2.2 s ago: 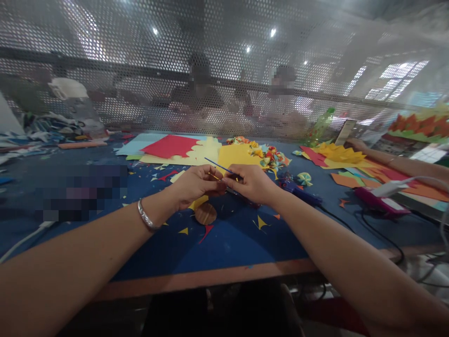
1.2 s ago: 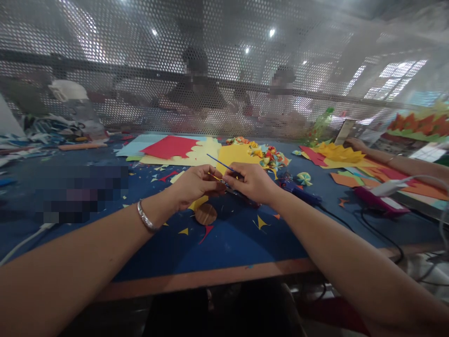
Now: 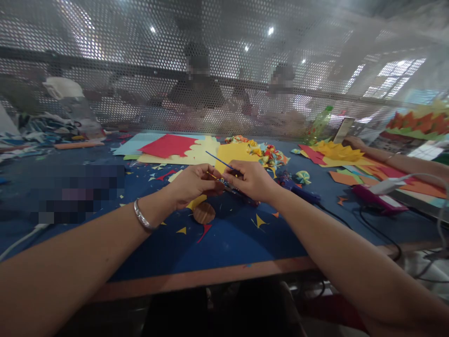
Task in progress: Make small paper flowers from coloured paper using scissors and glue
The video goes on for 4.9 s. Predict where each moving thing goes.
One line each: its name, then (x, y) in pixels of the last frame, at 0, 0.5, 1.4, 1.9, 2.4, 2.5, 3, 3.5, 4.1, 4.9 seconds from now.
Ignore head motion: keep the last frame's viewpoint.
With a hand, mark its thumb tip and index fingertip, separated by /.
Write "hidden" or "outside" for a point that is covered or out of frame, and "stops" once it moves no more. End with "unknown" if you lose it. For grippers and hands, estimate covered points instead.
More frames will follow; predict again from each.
thin blue stick: (221, 161) (221, 161) (233, 170) (232, 156) (228, 155) (228, 155) (227, 155) (214, 167) (214, 173) (219, 180)
left hand: (229, 186)/(220, 178) (226, 186)/(221, 178) (224, 182)/(218, 176) (222, 176)/(214, 168) (222, 177)/(215, 169) (223, 178)/(216, 168) (224, 183)/(219, 171) (221, 177)/(217, 174) (222, 180)/(217, 177) (224, 179)/(213, 182)
right hand: (223, 175)/(229, 180) (224, 175)/(229, 180) (236, 174)/(245, 181) (227, 168)/(233, 174) (223, 175)/(225, 176) (223, 175)/(225, 176) (222, 175)/(226, 178) (223, 174)/(229, 185) (224, 177)/(234, 189) (222, 182)/(233, 193)

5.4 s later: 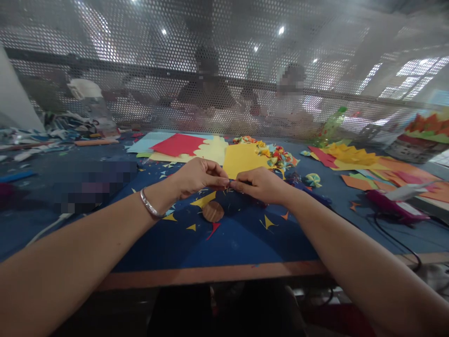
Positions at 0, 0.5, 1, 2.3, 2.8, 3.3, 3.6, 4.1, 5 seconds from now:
thin blue stick: (229, 180) (230, 180) (229, 179) (229, 180) (229, 179) (236, 176) (254, 190) hidden hidden
small red and yellow paper flower on a thin stem: (227, 185) (227, 185) (228, 183) (226, 183) (223, 180) (209, 175) (220, 173) (228, 177) (227, 176)
left hand: (232, 183)/(228, 182) (233, 184)/(229, 179) (231, 182)/(230, 177) (226, 183)/(227, 180) (222, 181)/(222, 180) (215, 169)/(212, 168) (225, 175)/(222, 169) (229, 186)/(227, 163) (222, 181)/(220, 179)
right hand: (232, 185)/(245, 193) (233, 181)/(240, 190) (234, 181)/(243, 190) (233, 183)/(242, 190) (234, 182)/(243, 190) (250, 176)/(256, 182) (248, 178)/(254, 181) (236, 179)/(233, 178) (240, 183)/(240, 184)

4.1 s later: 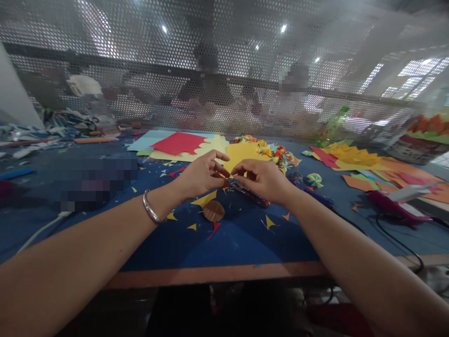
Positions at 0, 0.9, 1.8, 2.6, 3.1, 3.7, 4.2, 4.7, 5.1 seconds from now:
left hand: (230, 186)/(229, 162) (223, 180)/(221, 178) (226, 179)/(230, 164) (228, 179)/(232, 161) (228, 180)/(233, 162) (235, 185)/(234, 164) (231, 182)/(232, 162) (229, 180)/(230, 169) (228, 181)/(229, 177)
right hand: (237, 179)/(234, 178) (241, 182)/(241, 184) (235, 175)/(236, 177) stops

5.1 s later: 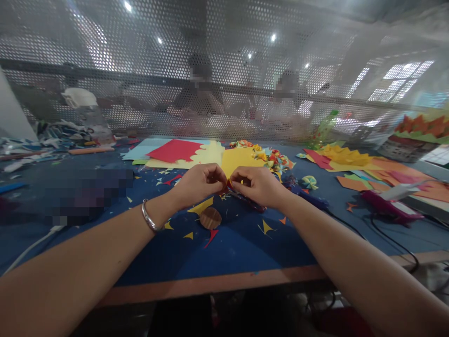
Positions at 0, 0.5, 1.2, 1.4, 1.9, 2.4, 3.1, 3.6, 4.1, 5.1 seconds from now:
small red and yellow paper flower on a thin stem: (227, 183) (226, 184) (225, 184) (225, 183) (222, 188) (220, 203) (230, 185) stops
left hand: (224, 187)/(224, 183) (221, 188)/(221, 185) (221, 185)/(222, 182) (224, 184)/(222, 178) (224, 189)/(224, 178) (227, 200)/(228, 190) (220, 185)/(224, 186) stops
right hand: (234, 184)/(232, 186) (234, 185)/(232, 186) (233, 186)/(231, 187) (233, 187)/(230, 188) (230, 192)/(227, 190) (228, 206)/(222, 204) (234, 188)/(231, 187) stops

